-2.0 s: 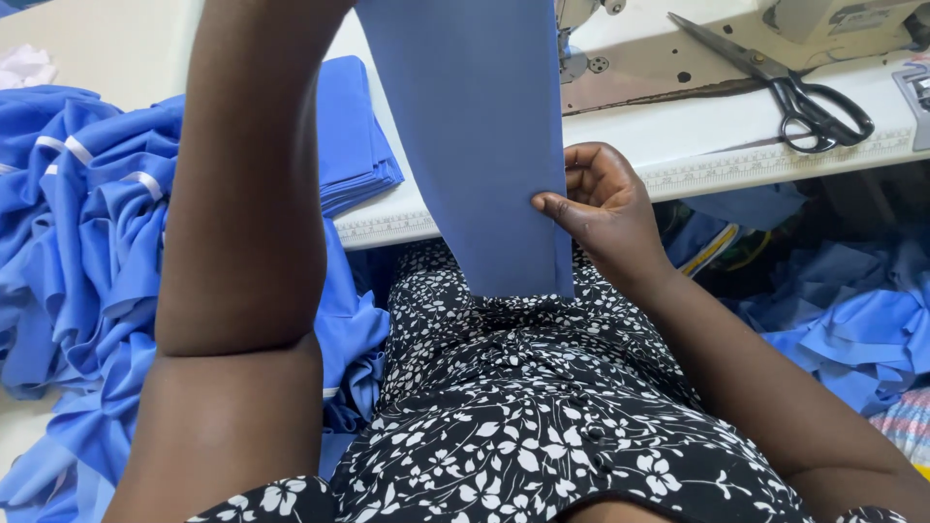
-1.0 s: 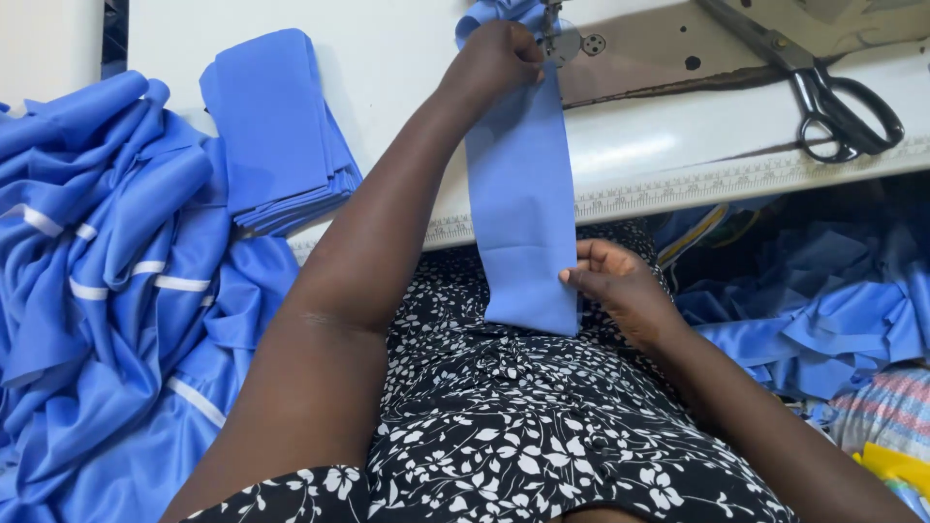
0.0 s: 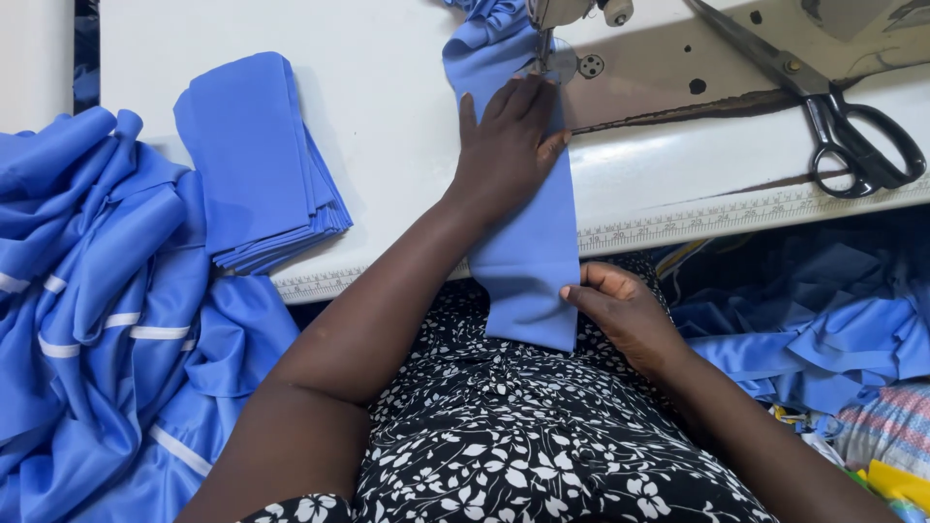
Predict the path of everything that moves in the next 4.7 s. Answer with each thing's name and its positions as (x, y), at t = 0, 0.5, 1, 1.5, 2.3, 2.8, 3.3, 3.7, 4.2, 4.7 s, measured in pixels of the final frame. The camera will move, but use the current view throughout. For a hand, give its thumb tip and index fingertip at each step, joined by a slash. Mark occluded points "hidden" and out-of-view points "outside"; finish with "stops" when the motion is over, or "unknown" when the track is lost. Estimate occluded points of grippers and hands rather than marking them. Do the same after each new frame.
blue fabric strip: (535, 200) (533, 201) (522, 168) (543, 183) (520, 168) (517, 145) (509, 96) (499, 49) (484, 61) (484, 61)
left hand: (565, 137)/(550, 86) (563, 129)/(554, 79) (564, 190)/(555, 152) (559, 151)/(552, 121) (547, 290)/(562, 271) (546, 277)/(557, 251) (534, 178)/(547, 158) (520, 120)/(533, 94) (474, 196)/(474, 164) (258, 230)/(262, 229)
right hand: (564, 291)/(554, 284) (563, 286)/(552, 279) (548, 288)/(553, 299) (552, 264)/(563, 282) (585, 282)/(592, 250) (574, 261)/(568, 253) (570, 176)/(560, 167) (568, 125)/(548, 101) (567, 158)/(553, 142) (565, 203)/(553, 193)

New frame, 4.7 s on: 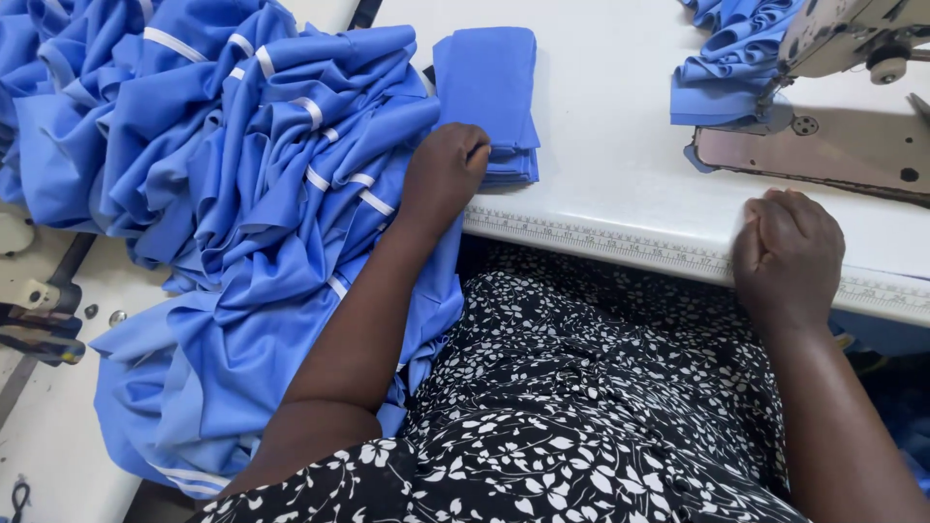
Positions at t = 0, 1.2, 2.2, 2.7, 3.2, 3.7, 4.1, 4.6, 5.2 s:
blue fabric strip: hidden hidden (736, 271) (730, 296) (698, 307) (719, 344) (716, 345) (718, 346) (754, 310)
left hand: (486, 151)/(487, 153) (502, 147)/(501, 143) (725, 363)/(693, 347) (702, 250)/(709, 246) (705, 274)/(694, 268) (714, 284)/(708, 293) (714, 294)/(722, 303) (704, 290)/(717, 302) (692, 293)/(685, 306)
right hand: (761, 221)/(749, 210) (762, 222)/(753, 212) (733, 280)/(753, 242) (750, 301)/(767, 265) (727, 303)/(766, 262) (742, 305)/(746, 282) (715, 311)/(729, 286) (740, 307)/(737, 296) (876, 266)/(880, 269)

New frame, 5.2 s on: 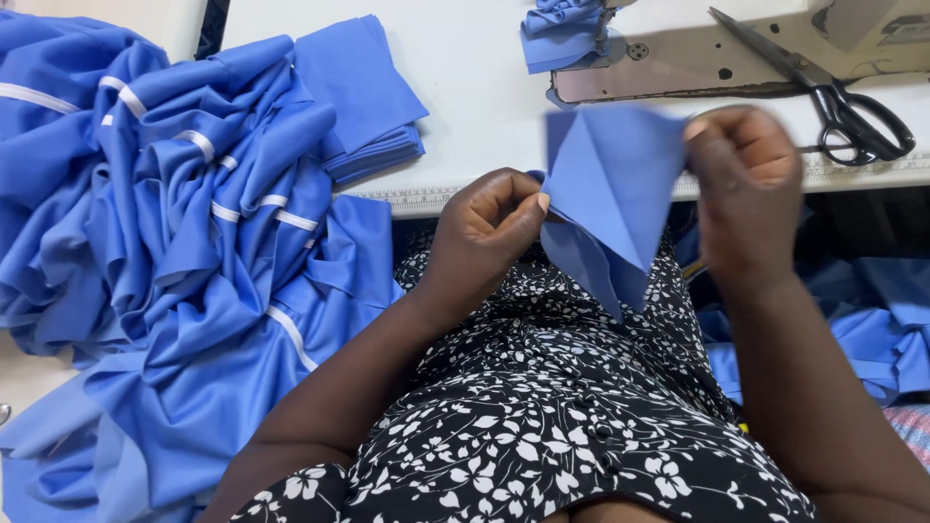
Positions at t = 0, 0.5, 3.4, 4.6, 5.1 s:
blue fabric strip: (603, 203) (584, 249) (582, 130) (580, 167) (579, 168)
left hand: (547, 201)/(547, 215) (558, 198)/(575, 207) unknown
right hand: (681, 140)/(685, 142) (590, 204)/(587, 193) (610, 242)/(593, 213) (608, 235)/(590, 228) (602, 228)/(584, 225)

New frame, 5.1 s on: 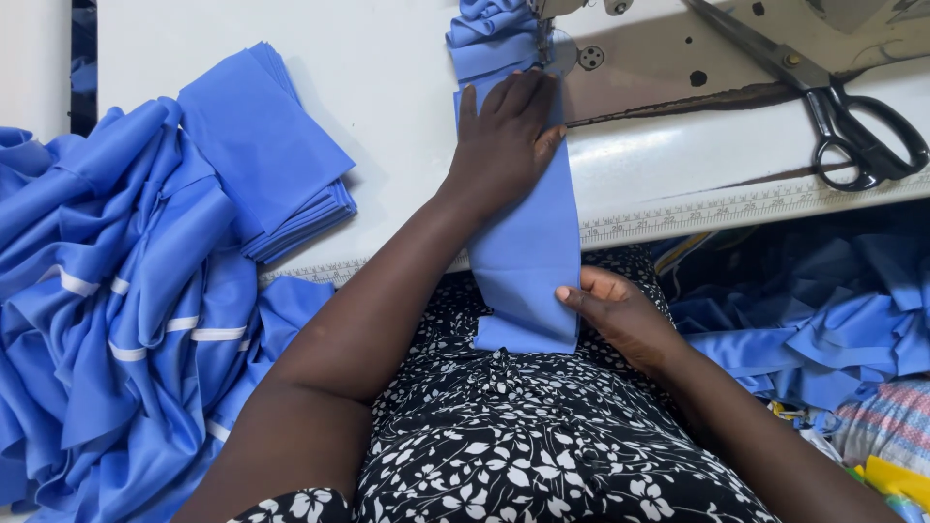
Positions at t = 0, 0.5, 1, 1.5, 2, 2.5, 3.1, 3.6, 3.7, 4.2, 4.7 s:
blue fabric strip: (529, 215) (526, 210) (524, 175) (525, 193) (524, 255) (515, 296) (517, 221) (510, 162) (511, 147) (507, 66) (499, 34)
left hand: (560, 131)/(550, 80) (552, 113)/(551, 65) (504, 48)/(524, 27) (429, 177)/(441, 169) (529, 364)/(526, 336) (505, 388)/(503, 362) (537, 302)/(540, 272) (545, 227)/(546, 193) (545, 209)/(546, 176) (538, 123)/(536, 93) (518, 32)/(511, 11)
right hand: (560, 291)/(542, 279) (563, 278)/(543, 266) (567, 263)/(544, 256) (550, 301)/(552, 271) (563, 378)/(564, 329) (587, 430)/(561, 411) (563, 387)/(562, 376) (553, 312)/(556, 310) (548, 290)/(553, 291) (547, 195)/(549, 198) (569, 126)/(546, 108)

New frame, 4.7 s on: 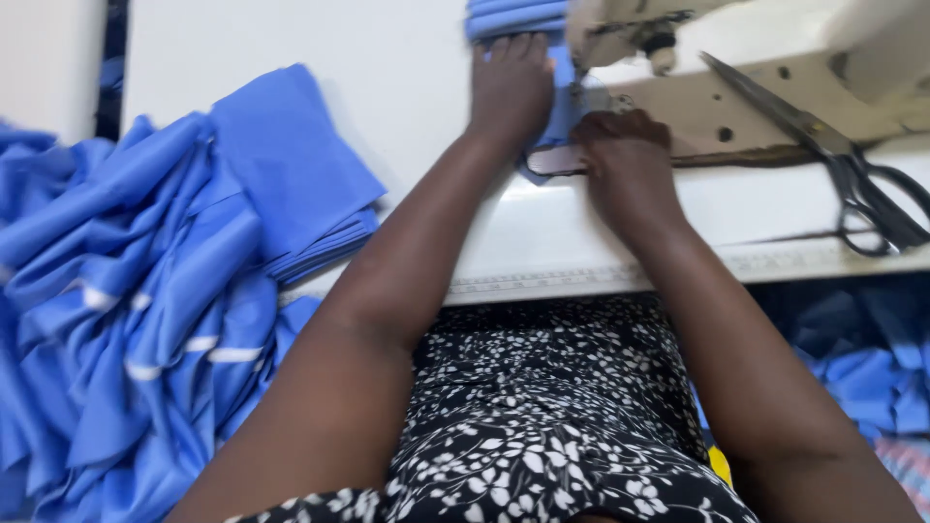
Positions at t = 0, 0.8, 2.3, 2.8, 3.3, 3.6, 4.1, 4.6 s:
blue fabric strip: (535, 65) (523, 27) stops
stack of blue fabric pieces: (295, 171) (295, 171) (352, 156) (345, 177) (365, 163) (399, 173) (395, 153) (384, 162)
pile of blue garments with white trim: (128, 327) (35, 378) (51, 353) stops
left hand: (551, 64)/(545, 43) (201, 184)/(218, 156) (302, 230)/(314, 213) (346, 239)/(362, 235) (284, 175)/(347, 180) (364, 131)/(351, 132) (323, 107)/(279, 64) (339, 200)/(325, 187)
right hand: (598, 160)/(577, 141) (448, 215)/(442, 185) (432, 219)/(380, 179) (385, 300)/(371, 218) (402, 187)/(431, 158) (402, 248)/(428, 219) (414, 234)/(428, 208) (568, 215)/(575, 187)

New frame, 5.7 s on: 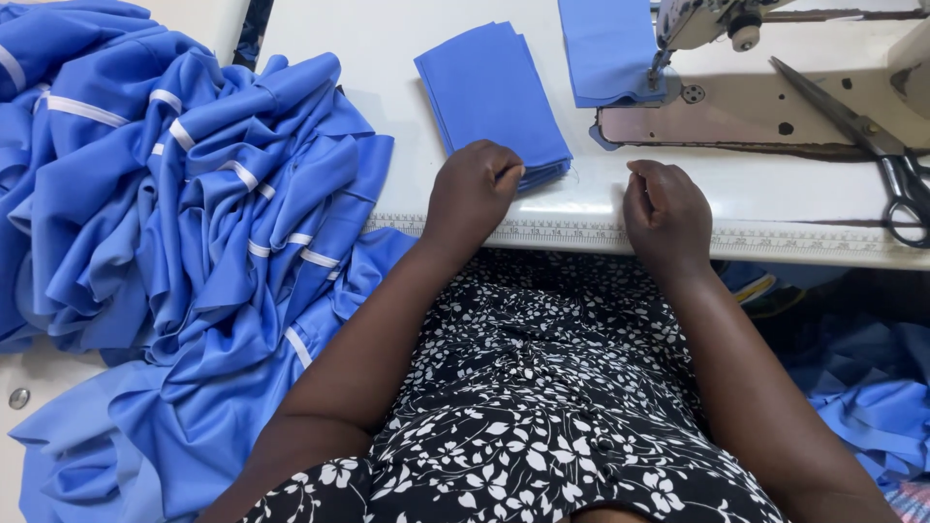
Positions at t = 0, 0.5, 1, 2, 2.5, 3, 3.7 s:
blue fabric strip: hidden (532, 121) (595, 320) (606, 289) (606, 289) (646, 288) (617, 308)
left hand: (521, 168)/(521, 167) (534, 184)/(536, 174) (606, 263)/(591, 247) (616, 287)/(619, 279) (610, 275)/(611, 278) (591, 276)/(591, 275) (614, 286)/(616, 285)
right hand: (638, 175)/(631, 165) (615, 229)/(579, 239) (610, 270)/(595, 220) (627, 284)/(628, 264) (626, 288)/(626, 276) (729, 237)/(720, 232) (634, 297)/(637, 284)

